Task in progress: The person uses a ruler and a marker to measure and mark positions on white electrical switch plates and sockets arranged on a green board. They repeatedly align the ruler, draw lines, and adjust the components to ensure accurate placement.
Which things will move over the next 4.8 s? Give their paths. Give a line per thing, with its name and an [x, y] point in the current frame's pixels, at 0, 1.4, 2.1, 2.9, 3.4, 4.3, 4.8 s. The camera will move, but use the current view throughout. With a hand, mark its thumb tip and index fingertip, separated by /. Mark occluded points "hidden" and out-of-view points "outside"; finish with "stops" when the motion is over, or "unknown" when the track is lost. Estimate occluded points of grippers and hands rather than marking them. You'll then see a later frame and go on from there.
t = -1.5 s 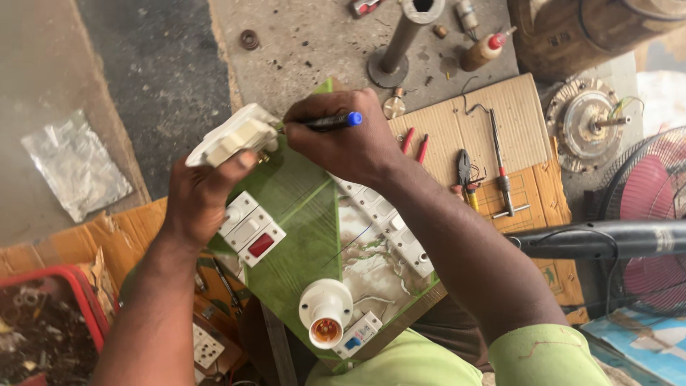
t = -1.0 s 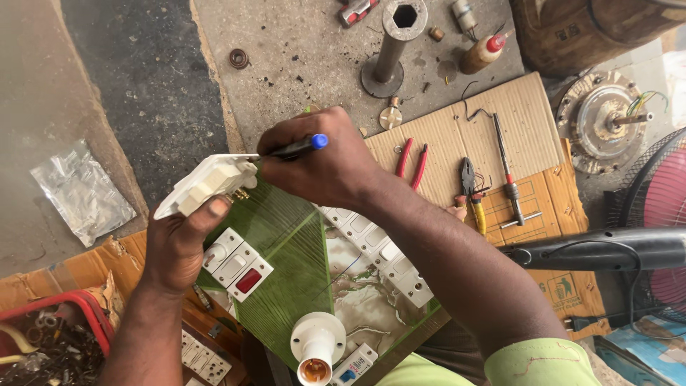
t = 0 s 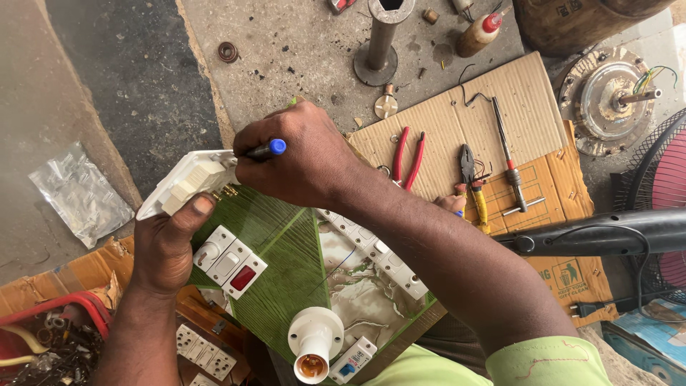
black marker with blue end: [260, 151] [297, 215] [267, 241] [249, 254] [247, 251] [244, 252] [262, 232]
white switch-socket module: [188, 183] [197, 172] [208, 162] [201, 170] [199, 171] [202, 171] [196, 169]
left hand: [202, 201]/[211, 172] [241, 179]/[265, 152] [250, 174]/[272, 136] [241, 176]/[261, 148] [239, 179]/[257, 157] [238, 180]/[257, 161] [227, 182]/[265, 153]
right hand: [246, 163]/[242, 155] [273, 213]/[265, 195] [248, 229]/[240, 216] [236, 240]/[231, 215] [245, 248]/[241, 220] [247, 246]/[238, 211] [248, 218]/[253, 212]

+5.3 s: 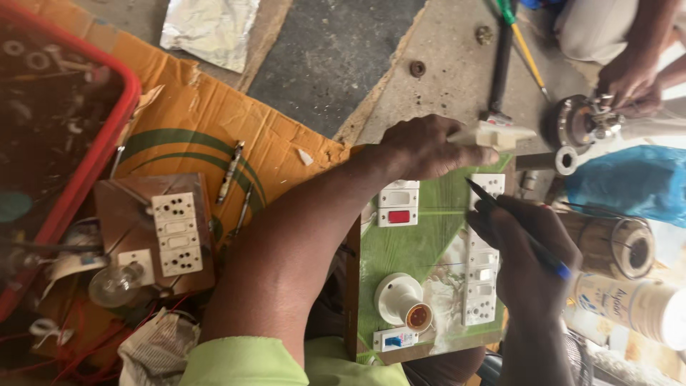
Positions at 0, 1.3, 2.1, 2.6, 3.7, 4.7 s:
black marker with blue end: [519, 228] [555, 354] [602, 384] [456, 361] [452, 358] [449, 362]
white switch-socket module: [493, 136] [314, 163] stops
clear plastic ruler: [386, 292] [386, 292] [331, 217] [393, 219] [397, 242] [385, 252]
left hand: [490, 159]/[462, 150] [287, 207]/[283, 205] [203, 284]/[227, 198] [409, 154]/[415, 102] [415, 162]/[421, 136] [413, 164]/[416, 145]
right hand: [500, 216]/[501, 202] [563, 344]/[551, 330] [608, 385]/[596, 367] [436, 338]/[450, 329] [402, 344]/[456, 329] [399, 350]/[451, 335]

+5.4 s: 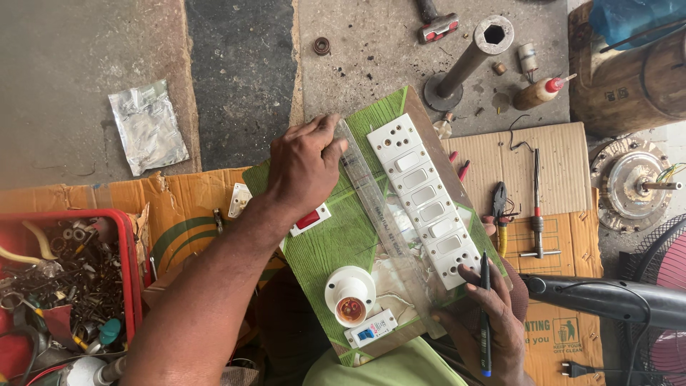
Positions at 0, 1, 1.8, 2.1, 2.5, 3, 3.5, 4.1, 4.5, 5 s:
black marker with blue end: [485, 314] [485, 316] [490, 316] [491, 317] [492, 315] [492, 315] [573, 295] [445, 189] [438, 187] [437, 185]
left hand: [346, 145]/[333, 114] [360, 183]/[323, 114] [362, 182]/[327, 113] [362, 182]/[325, 113] [365, 181]/[332, 113] [367, 181]/[334, 114] [368, 181]/[334, 113] [373, 181]/[336, 113] stops
right hand: [436, 317]/[468, 285] [439, 317]/[469, 285] [442, 316]/[473, 285] [440, 319]/[473, 288] [443, 317]/[474, 286] [442, 318]/[474, 283] [578, 308]/[568, 260] [416, 185]/[416, 173] [412, 183]/[413, 173] [411, 184]/[410, 173]

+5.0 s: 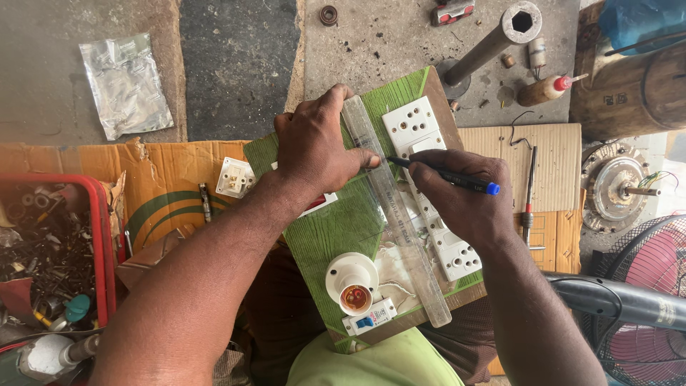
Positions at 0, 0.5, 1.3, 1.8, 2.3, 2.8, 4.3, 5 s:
black marker with blue end: [444, 175] [442, 174] [452, 196] [462, 220] [470, 240] [470, 240] [551, 314] [511, 308]
clear plastic ruler: [396, 211] [396, 212] [394, 210] [394, 208] [394, 207] [396, 207] [385, 217] [365, 221]
left hand: [379, 164]/[346, 89] [378, 164]/[346, 90] [377, 163]/[343, 89] [378, 162]/[344, 89] [377, 161]/[344, 89] [378, 161]/[346, 89] [365, 161]/[345, 102] [327, 158]/[310, 114]
right hand: [417, 171]/[416, 161] [416, 171]/[415, 160] [425, 195]/[426, 181] [436, 217]/[434, 204] [442, 238]/[441, 223] [443, 238]/[441, 225] [540, 302]/[534, 281] [438, 314]/[515, 285]

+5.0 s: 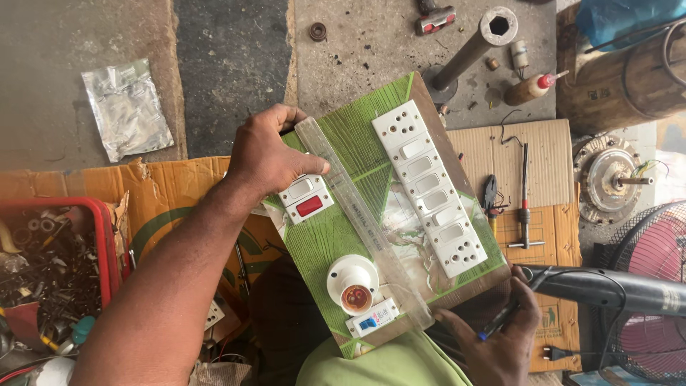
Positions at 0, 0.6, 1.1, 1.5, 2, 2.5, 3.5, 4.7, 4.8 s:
black marker with blue end: [514, 303] [492, 285] [508, 275] stops
clear plastic ruler: [364, 224] [362, 223] [379, 214] [384, 214] stops
left hand: [324, 164]/[305, 123] [326, 163]/[311, 123] [331, 115]/[333, 108] [335, 112]/[336, 108] [335, 111]/[335, 106] [337, 112]/[336, 106] [341, 108]/[335, 116] [338, 114]/[337, 111] [338, 114]/[337, 111]
right hand: [442, 314]/[517, 280] [420, 315]/[503, 262] [434, 306]/[509, 256] [439, 306]/[510, 251] [441, 308]/[511, 253] [444, 309]/[510, 256] stops

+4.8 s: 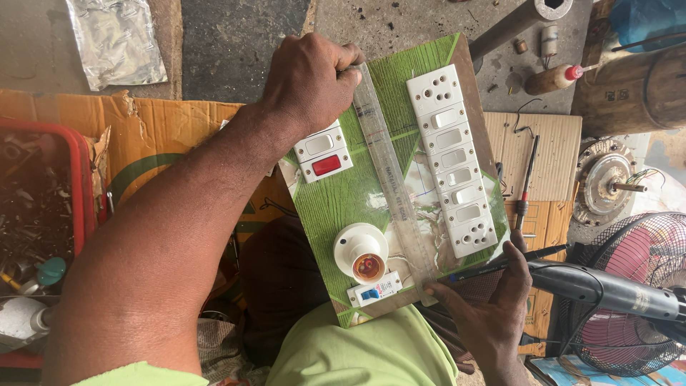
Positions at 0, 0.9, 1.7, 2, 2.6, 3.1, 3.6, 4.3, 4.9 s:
black marker with blue end: [506, 263] [508, 262] [487, 181] [439, 166] [437, 162] [432, 162] [440, 179] [457, 226] [444, 184]
clear plastic ruler: [393, 184] [397, 184] [404, 189] [408, 190] [410, 188] stops
green switchboard with fittings: [389, 180] [391, 180] [395, 180] [397, 179] [402, 178] stops
left hand: [359, 71]/[358, 68] [375, 118]/[352, 86] [378, 104]/[354, 81] [370, 83]/[361, 79] [377, 72]/[371, 72] [377, 71]/[372, 70] [377, 67]/[373, 70] [382, 65]/[373, 65] [385, 68]/[376, 70]
right hand: [434, 288]/[507, 246] [434, 290]/[506, 245] [462, 176]/[459, 153] [409, 161]/[407, 145] [408, 156]/[406, 143] [404, 156]/[401, 144] [412, 174]/[409, 160] [433, 224]/[429, 209] [417, 181]/[414, 165]

